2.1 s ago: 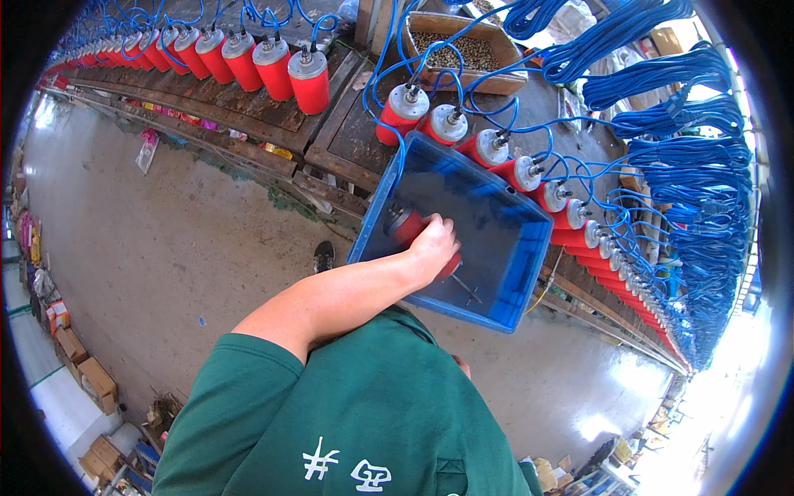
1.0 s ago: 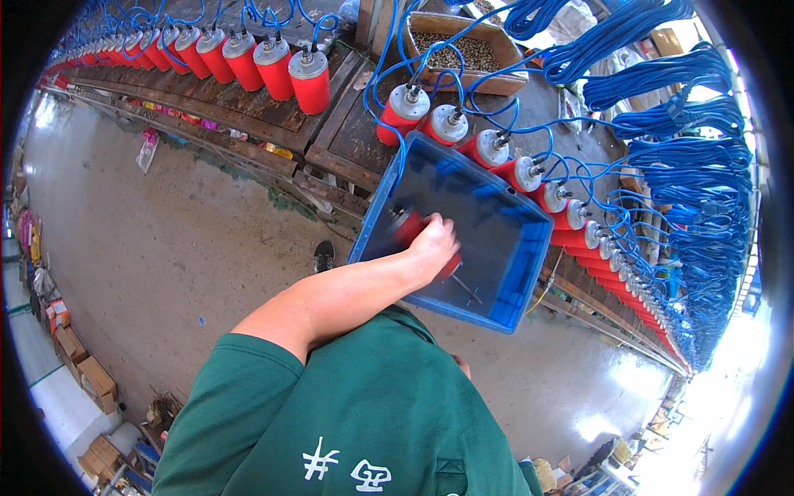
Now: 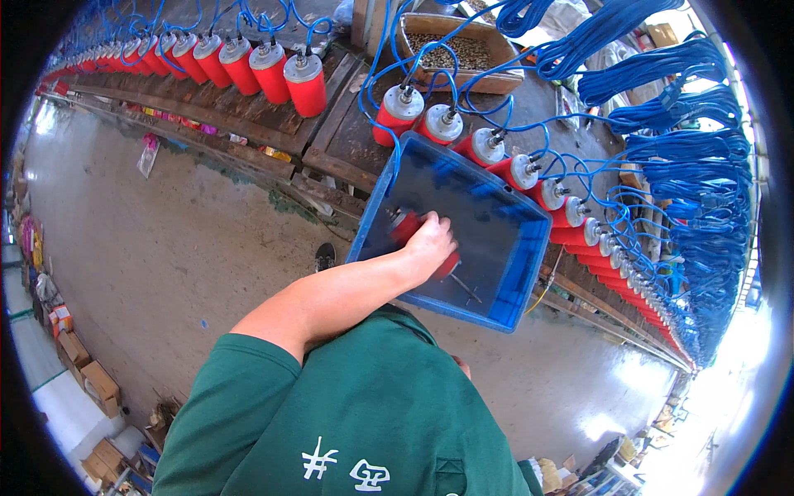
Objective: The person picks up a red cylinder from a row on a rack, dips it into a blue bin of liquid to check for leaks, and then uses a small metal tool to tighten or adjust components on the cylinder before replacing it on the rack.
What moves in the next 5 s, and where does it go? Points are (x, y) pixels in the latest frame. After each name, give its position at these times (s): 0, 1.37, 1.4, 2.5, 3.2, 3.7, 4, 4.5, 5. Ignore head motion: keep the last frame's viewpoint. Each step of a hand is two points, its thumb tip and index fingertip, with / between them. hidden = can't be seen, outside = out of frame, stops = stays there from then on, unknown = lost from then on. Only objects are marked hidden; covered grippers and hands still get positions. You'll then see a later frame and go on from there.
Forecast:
red cylinder with silver cap and blue cable: (424, 244) (407, 216) (402, 216) (370, 217) stops
metal T-shaped tool: (465, 288) (482, 273) (481, 272) (453, 259) (454, 262) (445, 253) (452, 255) (456, 259) (439, 255)
left hand: (435, 251)/(444, 240) (379, 229)/(431, 205) (374, 229)/(429, 205) (358, 232)/(407, 199) (355, 234)/(408, 201) stops
right hand: (445, 358)/(444, 355) (491, 322)/(489, 314) (500, 306)/(501, 295) (448, 265)/(456, 234) (465, 255)/(448, 246) (435, 261)/(449, 254) (458, 253)/(442, 248) (448, 266)/(445, 231) (422, 258)/(428, 248)

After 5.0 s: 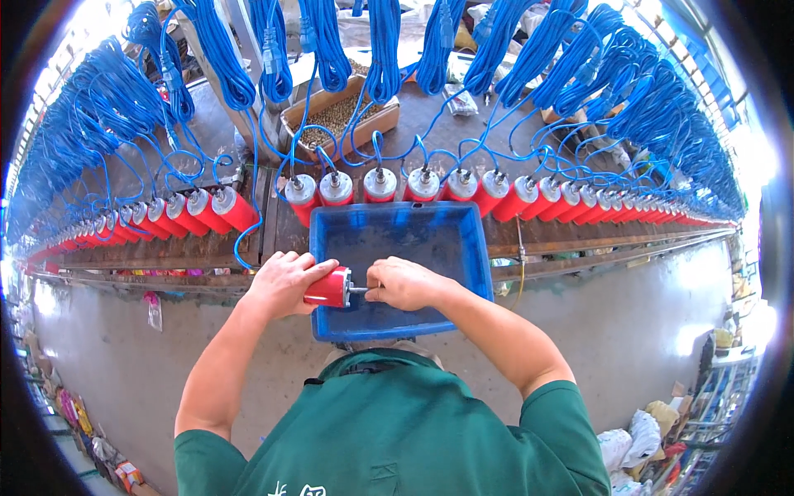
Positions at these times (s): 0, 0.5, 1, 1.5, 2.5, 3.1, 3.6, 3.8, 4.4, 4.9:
red cylinder with silver cap and blue cable: (316, 285) (319, 285) (317, 282) (320, 281) (312, 270) (243, 256) (256, 259) stops
metal T-shaped tool: (367, 290) (366, 288) (457, 232) (501, 231) stops
left hand: (313, 308)/(335, 262) (314, 305)/(336, 258) (310, 305)/(330, 260) (310, 305)/(332, 259) (307, 262)/(298, 256) (264, 257)/(241, 227) (275, 273)/(252, 246) (278, 271)/(254, 241) stops
right hand: (371, 299)/(377, 289) (369, 294)/(378, 283) (454, 250)/(459, 244) (499, 237)/(501, 227) (336, 301)/(343, 260) (280, 264)/(283, 227) (199, 341)/(187, 307) (210, 363)/(196, 330) (215, 380)/(194, 350) (293, 219)/(294, 213)

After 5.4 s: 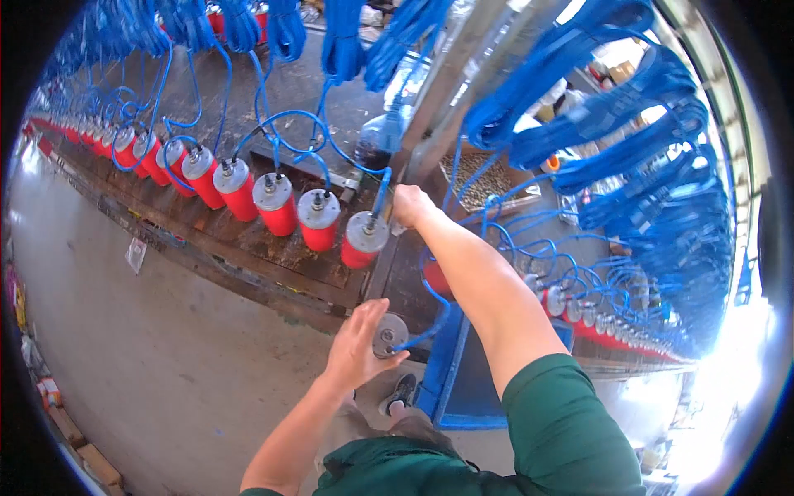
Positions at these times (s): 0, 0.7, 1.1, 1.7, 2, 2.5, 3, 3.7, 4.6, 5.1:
green tie string: hidden (384, 210) (446, 356) (403, 332) (425, 334) (394, 333) (380, 333) (383, 341) (386, 347) (386, 351)
left hand: (402, 354)/(387, 300) (399, 358)/(384, 301) (371, 363)/(348, 304) (364, 346)/(367, 323) (356, 355)/(365, 329) (362, 351)/(367, 325) (356, 340)/(353, 333) (374, 367)/(379, 355) (367, 364)/(382, 354) (372, 360)/(384, 346)
right hand: (400, 211)/(401, 206) (412, 217)/(421, 213) (479, 377)/(477, 374) (426, 340)/(425, 334) (454, 347)/(453, 344) (419, 341)/(422, 336) (405, 332)/(410, 332) (390, 349)/(386, 350) (383, 367)/(388, 357) (385, 366)/(390, 362)

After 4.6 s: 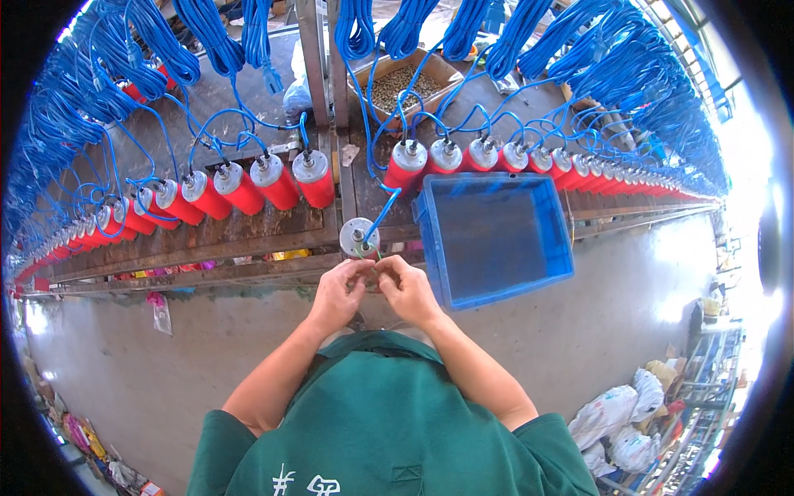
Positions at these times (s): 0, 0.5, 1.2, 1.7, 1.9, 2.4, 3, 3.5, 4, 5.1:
left hand: (363, 278)/(372, 264) (365, 272)/(369, 255) (370, 269)/(369, 262) (369, 271)/(370, 261) (369, 271)/(370, 259) (369, 267)/(370, 255) (365, 267)/(368, 256) (369, 270)/(363, 261) (369, 270)/(366, 266) (341, 312)/(330, 309)
right hand: (377, 274)/(379, 265) (378, 272)/(382, 268) (377, 275)/(376, 270) (378, 266)/(372, 257) (375, 262)/(376, 254) (377, 263)/(376, 255) (384, 268)/(376, 256) (380, 264)/(376, 259) (384, 263)/(371, 258) (475, 261)/(473, 253)

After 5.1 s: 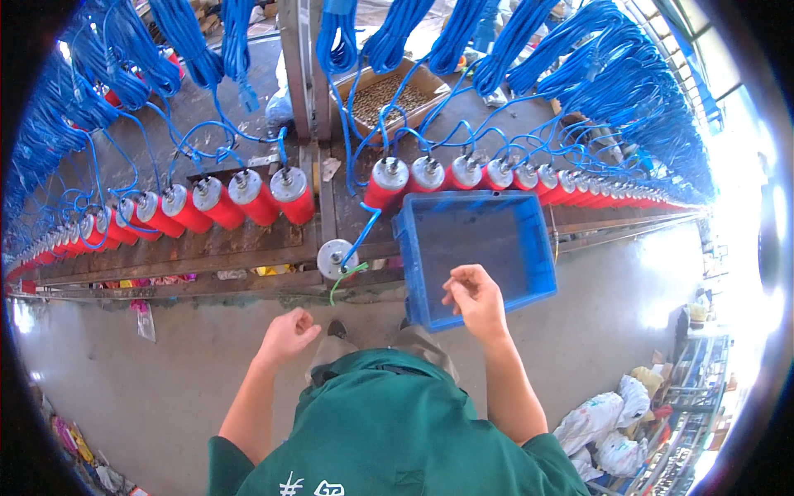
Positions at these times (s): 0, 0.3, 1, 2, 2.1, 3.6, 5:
metal T-shaped tool: (552, 219) (552, 219) (552, 219) (547, 233) (550, 232) (584, 220) (585, 211)
blue plastic bin: (476, 257) (476, 257) (473, 253) (487, 252) (489, 252) (553, 243) (550, 243)
left hand: (320, 328)/(309, 325) (355, 328)/(343, 325) (383, 268)/(367, 252) (411, 281)/(395, 246) (415, 280)/(398, 245) (496, 261)/(486, 230) (495, 261)/(484, 229)
right hand: (456, 282)/(453, 274) (533, 267)/(533, 259) (539, 236)/(544, 228) (541, 248)/(543, 243) (543, 248)/(544, 244) (581, 230)/(582, 228) (573, 230)/(580, 214)

